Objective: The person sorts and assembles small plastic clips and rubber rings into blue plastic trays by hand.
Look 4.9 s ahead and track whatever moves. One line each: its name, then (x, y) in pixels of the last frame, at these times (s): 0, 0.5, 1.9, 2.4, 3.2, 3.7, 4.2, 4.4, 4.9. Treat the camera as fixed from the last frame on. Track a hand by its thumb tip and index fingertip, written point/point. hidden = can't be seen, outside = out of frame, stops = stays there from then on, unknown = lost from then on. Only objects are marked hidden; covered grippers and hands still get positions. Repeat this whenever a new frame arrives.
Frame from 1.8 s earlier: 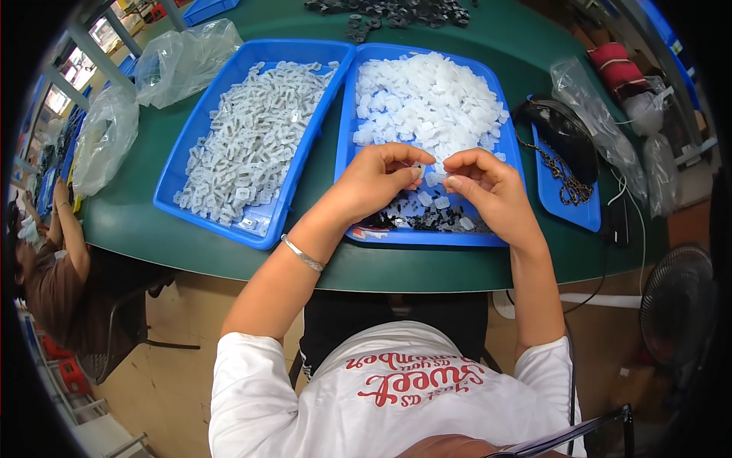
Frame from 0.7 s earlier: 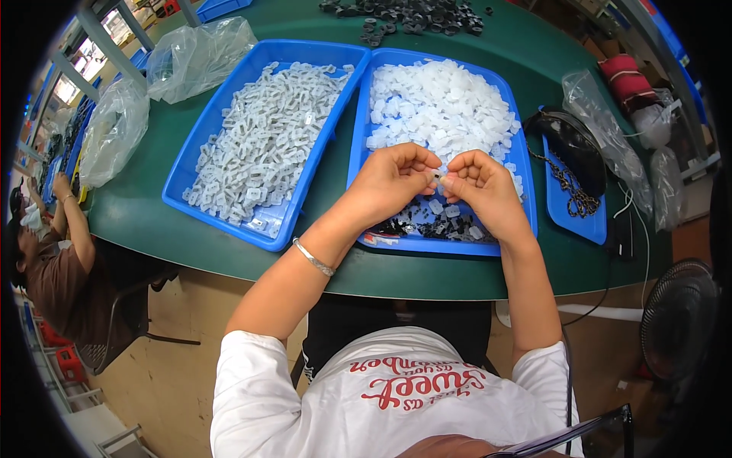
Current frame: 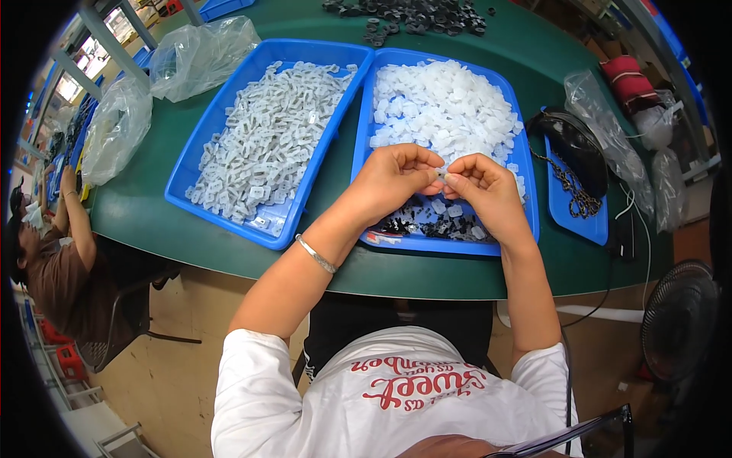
small translucent white plastic clip: hidden hidden hidden (411, 136) (436, 163) (430, 159) (434, 167) (438, 168) (444, 171)
left hand: (436, 174)/(439, 167) (433, 174)/(436, 167) (429, 170)/(428, 162) (411, 137)/(413, 129) (431, 167)/(440, 152) (427, 162)/(435, 147) (431, 169)/(441, 158) (432, 171)/(441, 161) (441, 176)/(443, 162)
right hand: (449, 177)/(448, 172) (448, 178)/(447, 174) (433, 226)/(436, 222) (416, 228)/(410, 218) (453, 174)/(447, 166) (441, 186)/(432, 182) (442, 186)/(436, 181) (447, 176)/(443, 169) (448, 174)/(455, 169)

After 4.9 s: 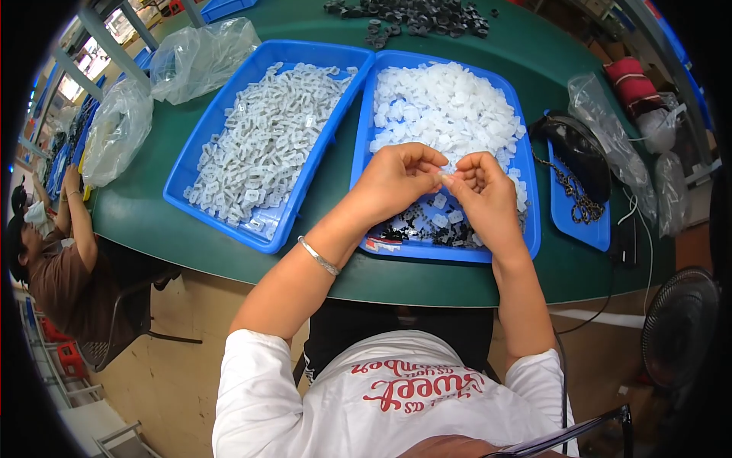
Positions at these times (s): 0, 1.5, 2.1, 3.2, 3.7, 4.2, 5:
left hand: (441, 180)/(443, 165) (443, 190)/(450, 182) (442, 191)/(449, 184) (440, 169)/(440, 160) (441, 169)/(447, 155) (438, 164)/(442, 154) (392, 135)/(393, 119)
right hand: (448, 178)/(455, 173) (498, 236)/(499, 228) (498, 235)/(501, 230) (453, 175)/(450, 173) (452, 171)/(452, 170) (456, 170)/(450, 169) (408, 233)/(405, 221)

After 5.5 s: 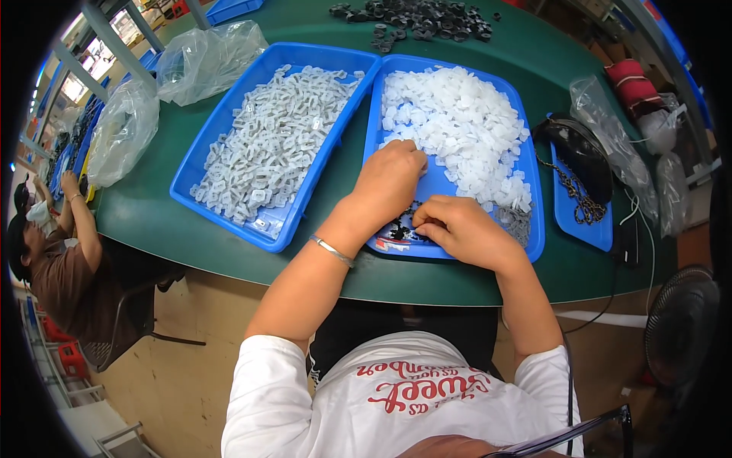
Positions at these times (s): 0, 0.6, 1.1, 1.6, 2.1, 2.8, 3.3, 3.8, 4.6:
small translucent white plastic clip: hidden (448, 177) (452, 177) (449, 175) (451, 179) (454, 178) (458, 188) stops
left hand: (420, 170)/(418, 169) (445, 173)/(447, 173) (444, 183)/(449, 169) (444, 181)/(452, 167) (449, 182)/(451, 168) (458, 180)/(456, 169) (460, 188)/(462, 180) (461, 190)/(464, 185) (455, 186)/(461, 180)
right hand: (422, 230)/(423, 225) (458, 176)/(454, 172) (462, 174)/(462, 165) (458, 176)/(460, 167) (463, 175)/(462, 165) (510, 241)/(511, 231) (515, 229)/(522, 226) (477, 188)/(474, 181) (469, 181)/(467, 175)

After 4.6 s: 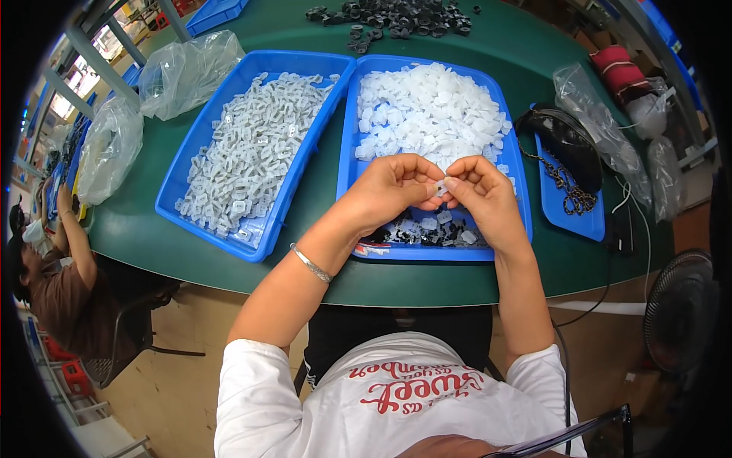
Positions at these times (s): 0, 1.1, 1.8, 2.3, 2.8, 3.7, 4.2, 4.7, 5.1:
small translucent white plastic clip: (441, 188) (431, 182) (438, 187) (437, 182) (428, 167) hidden hidden hidden hidden
left hand: (435, 185)/(441, 178) (426, 175)/(425, 164) (429, 192)/(436, 180) (430, 184)/(436, 174) (419, 165)/(421, 156) (388, 180)/(393, 171) (390, 153)/(386, 148) (400, 155)/(404, 148) (408, 166)/(415, 157)
right hand: (449, 179)/(447, 173) (440, 189)/(443, 179) (442, 191)/(444, 180) (444, 186)/(443, 181) (443, 187)/(440, 179) (416, 203)/(412, 197) (415, 194)/(416, 188) (412, 206)/(414, 202) (426, 191)/(425, 183)

